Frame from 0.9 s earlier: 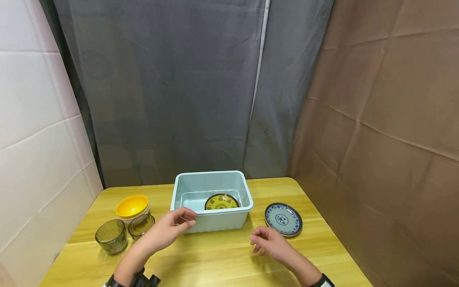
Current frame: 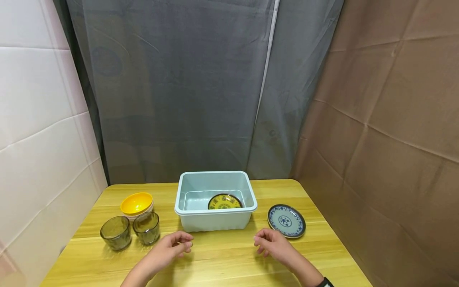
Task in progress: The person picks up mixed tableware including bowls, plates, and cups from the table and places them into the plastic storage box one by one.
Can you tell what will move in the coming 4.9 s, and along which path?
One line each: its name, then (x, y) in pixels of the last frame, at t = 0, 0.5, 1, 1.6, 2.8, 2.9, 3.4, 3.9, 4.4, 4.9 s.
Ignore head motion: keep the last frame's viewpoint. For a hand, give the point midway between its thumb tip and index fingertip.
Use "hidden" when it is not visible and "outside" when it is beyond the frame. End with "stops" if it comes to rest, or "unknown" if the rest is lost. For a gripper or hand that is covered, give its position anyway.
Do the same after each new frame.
blue-and-white patterned plate: (286, 221) (286, 221) (286, 221) (286, 220) (292, 217) (292, 217) (291, 216) (290, 215) (283, 219) (259, 229)
left hand: (197, 243) (198, 243) (197, 244) (197, 245) (196, 246) (196, 246) (194, 246) (192, 243) (189, 236) (190, 235)
right hand: (260, 240) (282, 222) (302, 212) (303, 215) (310, 211) (311, 211) (312, 211) (310, 210) (302, 211) (277, 217)

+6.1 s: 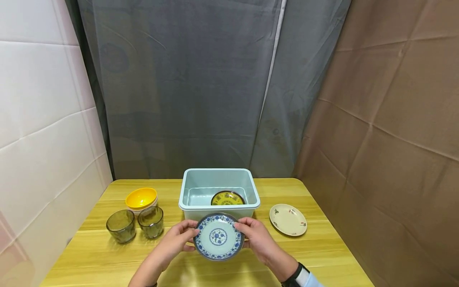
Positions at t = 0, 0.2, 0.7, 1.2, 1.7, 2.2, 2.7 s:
blue-and-white patterned plate: (219, 237) (218, 237) (218, 237) (217, 239) (208, 228) (201, 203) (205, 187)
left hand: (205, 229) (205, 230) (205, 232) (203, 233) (194, 221) (188, 197) (194, 180)
right hand: (239, 225) (238, 225) (238, 225) (238, 227) (244, 232) (247, 240) (248, 245)

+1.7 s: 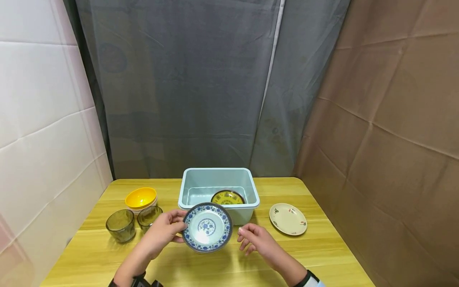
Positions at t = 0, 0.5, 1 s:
blue-and-white patterned plate: (207, 227) (200, 202) (204, 187)
left hand: (194, 220) (187, 197) (193, 179)
right hand: (243, 232) (246, 240) (248, 245)

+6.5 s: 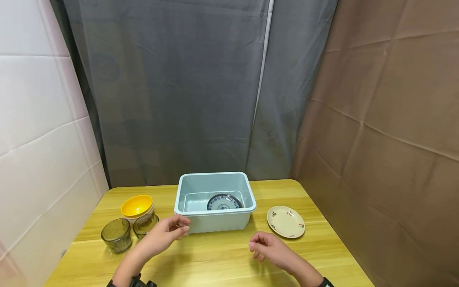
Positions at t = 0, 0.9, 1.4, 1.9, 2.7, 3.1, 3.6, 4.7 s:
cream plate with floral motifs: (285, 222) (285, 222) (285, 222) (285, 222) (285, 223) (284, 222) (282, 226) (240, 251)
left hand: (195, 227) (197, 240) (196, 242) (195, 242) (194, 243) (195, 244) (193, 243) (203, 246)
right hand: (255, 246) (260, 240) (295, 214) (303, 213) (302, 218) (302, 216) (301, 217) (260, 235)

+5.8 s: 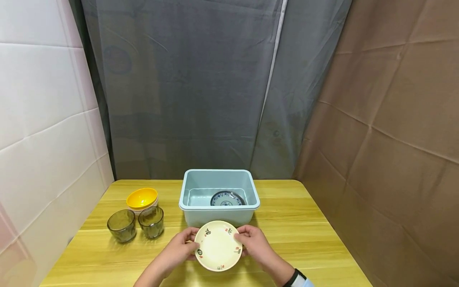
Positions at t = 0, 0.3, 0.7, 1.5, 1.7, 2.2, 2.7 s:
cream plate with floral motifs: (219, 246) (217, 246) (210, 245) (198, 205) (198, 195) (203, 183) (207, 184)
left hand: (207, 240) (205, 240) (198, 239) (185, 198) (187, 189) (192, 179) (200, 178)
right hand: (239, 235) (237, 236) (241, 235) (256, 245) (257, 246) (260, 249) (261, 251)

